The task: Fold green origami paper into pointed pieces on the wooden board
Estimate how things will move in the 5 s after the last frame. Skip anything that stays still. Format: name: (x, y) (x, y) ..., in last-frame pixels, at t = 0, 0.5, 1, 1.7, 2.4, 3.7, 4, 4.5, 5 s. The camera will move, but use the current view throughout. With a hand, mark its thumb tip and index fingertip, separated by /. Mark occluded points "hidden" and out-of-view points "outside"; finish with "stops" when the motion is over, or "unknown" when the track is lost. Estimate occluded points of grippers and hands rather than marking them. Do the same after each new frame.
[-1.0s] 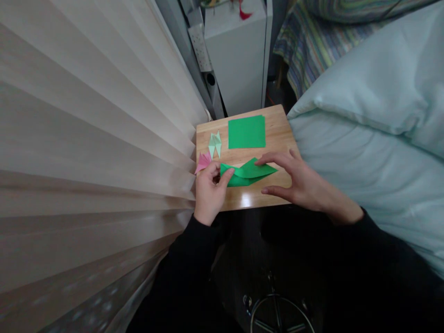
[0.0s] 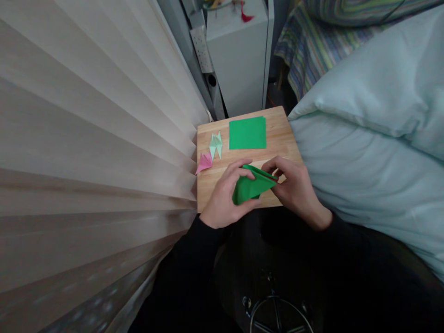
creased green origami paper: (252, 184) (249, 187) (249, 188) (247, 198) (246, 197) (246, 188) stops
left hand: (258, 196)/(254, 182) (240, 173)/(236, 170) (242, 174)/(241, 170) (250, 178)/(251, 174) (250, 180)/(251, 176) (248, 177)/(248, 179) (248, 178)/(250, 180) (250, 180)/(253, 182) (247, 177)/(248, 182)
right hand: (262, 175)/(265, 177) (265, 166)/(260, 170) (261, 170)/(267, 175) (253, 176)/(259, 179) (252, 177)/(259, 172) (252, 178)/(257, 181) (252, 178)/(257, 182) (252, 181)/(256, 186) (263, 168)/(265, 180)

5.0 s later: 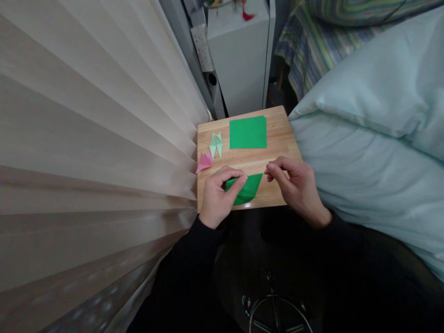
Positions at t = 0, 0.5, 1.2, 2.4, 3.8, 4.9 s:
left hand: (248, 176)/(249, 181) (252, 179)/(252, 183) (252, 180)/(252, 184) (253, 181)/(254, 184) (252, 180)/(261, 179) (252, 178)/(244, 172)
right hand: (264, 167)/(266, 179) (255, 179)/(259, 184) (253, 183)/(259, 186) (252, 181)/(261, 186) (253, 180)/(260, 185) (260, 177)/(266, 186)

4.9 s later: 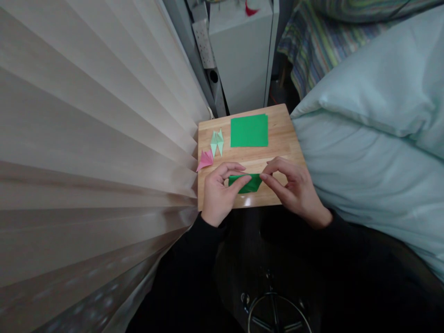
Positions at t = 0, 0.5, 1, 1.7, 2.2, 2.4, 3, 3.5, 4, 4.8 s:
creased green origami paper: (248, 184) (246, 183) (247, 187) (261, 173) (251, 180) (253, 182) (259, 190) (255, 190) (259, 197) (255, 188)
left hand: (253, 176)/(245, 170) (238, 170)/(240, 169) (253, 177)/(252, 180) (226, 164)/(229, 169) (264, 187)/(256, 166) (257, 187)/(253, 166) (245, 177)/(243, 165) (238, 170)/(243, 168) (255, 200)/(260, 187) (253, 189)/(246, 169)
right hand: (261, 176)/(267, 185) (266, 171)/(271, 180) (258, 178)/(265, 187) (277, 162)/(282, 171) (251, 182)/(256, 181) (247, 190)/(250, 174) (266, 166)/(269, 166) (263, 166)/(267, 173) (266, 185)/(270, 183) (264, 176)/(263, 175)

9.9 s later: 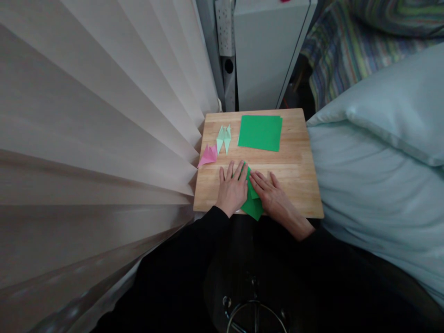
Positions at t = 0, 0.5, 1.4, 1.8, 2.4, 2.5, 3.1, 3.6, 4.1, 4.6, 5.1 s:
left hand: (247, 181)/(248, 165) (246, 182)/(248, 165) (246, 187)/(251, 173) (247, 182)/(249, 167) (248, 179)/(248, 166) (248, 179)/(248, 166) (246, 176)/(247, 165) (245, 175)/(246, 163) (242, 182)/(247, 173) (245, 180)/(247, 168) (246, 177)/(245, 166)

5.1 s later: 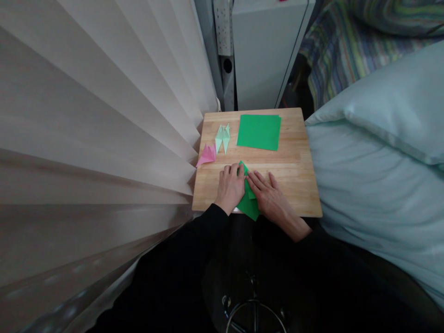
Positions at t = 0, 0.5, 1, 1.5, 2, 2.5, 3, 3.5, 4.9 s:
left hand: (244, 177)/(243, 165) (240, 176)/(243, 167) (241, 180)/(246, 170) (247, 189)/(248, 173) (247, 189)/(246, 171) (248, 188)/(248, 172) (246, 182)/(247, 169) (244, 179)/(246, 167) (243, 176)/(246, 166)

